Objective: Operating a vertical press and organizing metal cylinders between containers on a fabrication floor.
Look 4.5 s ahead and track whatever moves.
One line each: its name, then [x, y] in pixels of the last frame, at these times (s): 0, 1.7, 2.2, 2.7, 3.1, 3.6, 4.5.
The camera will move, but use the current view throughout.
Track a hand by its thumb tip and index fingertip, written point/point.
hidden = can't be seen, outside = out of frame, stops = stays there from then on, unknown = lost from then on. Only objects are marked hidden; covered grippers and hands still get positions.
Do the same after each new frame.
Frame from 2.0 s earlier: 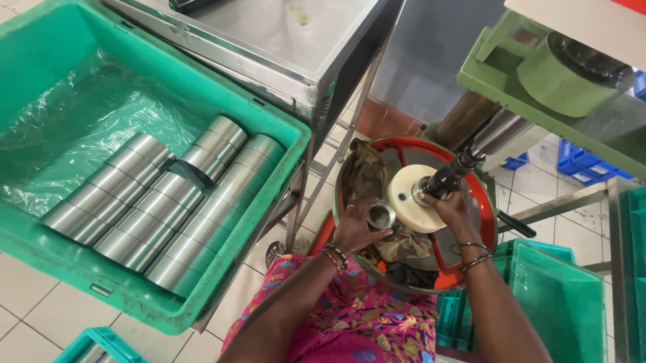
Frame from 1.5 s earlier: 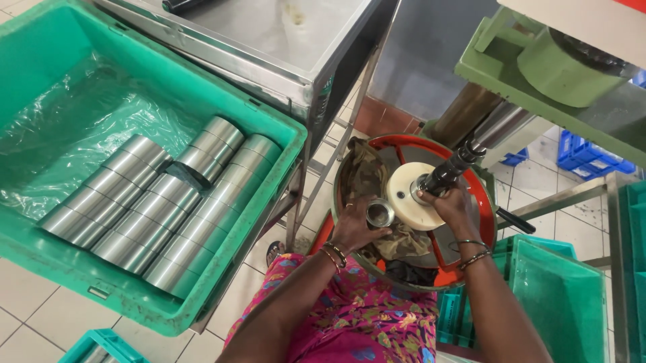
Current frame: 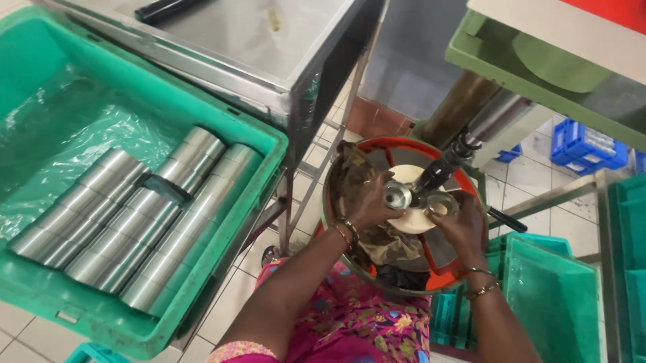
short steel cylinder ring: [440, 207] outside outside hidden hidden hidden hidden
left hand: [403, 213]/[391, 172] [397, 207]/[395, 165] [397, 206]/[399, 162] [344, 229]/[340, 199] [351, 229]/[345, 204] stops
right hand: [428, 215]/[455, 196] outside [568, 243]/[574, 236] [391, 206]/[408, 183] [392, 210]/[412, 183] stops

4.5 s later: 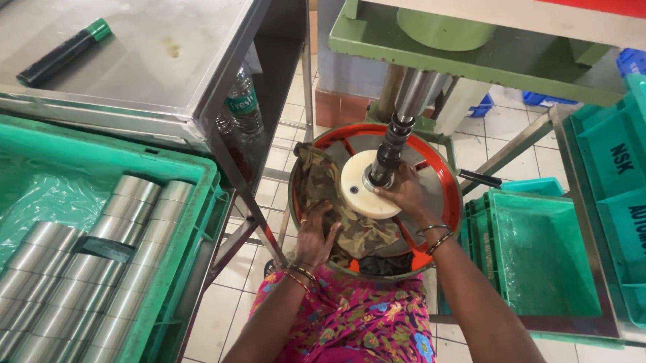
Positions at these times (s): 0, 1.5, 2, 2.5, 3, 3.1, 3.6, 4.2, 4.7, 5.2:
short steel cylinder ring: [378, 178] [376, 176] [375, 177] [376, 176] [375, 176] [374, 176] [376, 175] [375, 174] [377, 170] [379, 161]
left hand: [339, 223]/[328, 205] [338, 222]/[327, 206] [338, 222]/[327, 206] [338, 222]/[328, 206] [338, 222]/[328, 207] [338, 222]/[328, 207] [340, 222]/[329, 206] [342, 223]/[329, 204] [346, 251]/[332, 219] [76, 197]/[54, 170]
right hand: [373, 193]/[387, 161] [372, 190]/[383, 160] [372, 190]/[385, 161] [372, 191]/[385, 161] [371, 192]/[384, 162] [371, 191]/[384, 163] [371, 189]/[387, 161] [369, 188]/[384, 159] [373, 181]/[392, 162] [380, 163]/[386, 148]

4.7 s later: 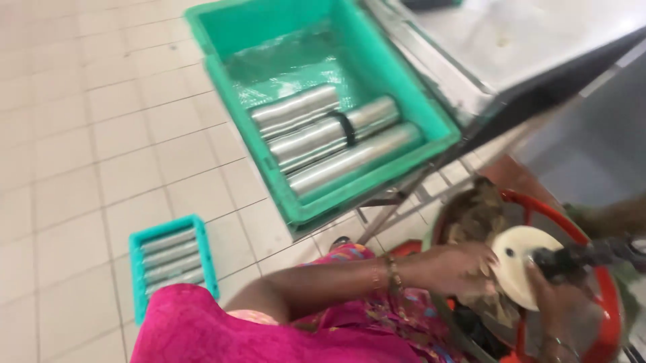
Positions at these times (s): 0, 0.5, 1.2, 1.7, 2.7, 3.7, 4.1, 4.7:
short steel cylinder ring: [326, 98] [326, 98] [345, 76] [445, 258] [473, 248] stops
left hand: [487, 293]/[491, 260] [344, 90]/[348, 65] [337, 58]/[342, 71] [442, 249]/[437, 250] [473, 272]/[480, 230] [475, 271]/[471, 232] stops
right hand: [527, 269]/[562, 272] [538, 262]/[558, 256] [546, 271]/[583, 261] [523, 258]/[551, 252] [520, 261]/[559, 257] [517, 264]/[555, 259] stops

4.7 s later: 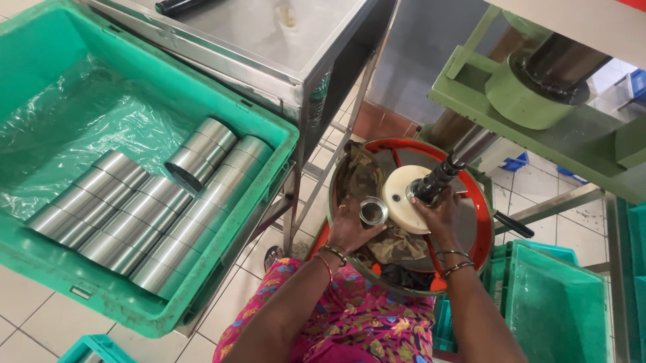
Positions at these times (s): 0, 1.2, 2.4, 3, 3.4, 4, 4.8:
short steel cylinder ring: [419, 193] [418, 193] [418, 194] [419, 193] [419, 194] [427, 198] outside
short steel cylinder ring: [372, 212] [372, 214] [372, 212] [372, 212] [371, 212] [386, 196] [423, 202]
left hand: [383, 227]/[365, 196] [382, 230]/[365, 199] [383, 228]/[366, 197] [384, 228]/[365, 196] [381, 231]/[365, 193] [395, 211]/[381, 173] [423, 221]/[425, 178]
right hand: [410, 202]/[435, 184] [411, 200]/[432, 181] [412, 199]/[428, 185] [412, 199]/[428, 185] [409, 204]/[425, 187] [416, 207]/[441, 183] outside

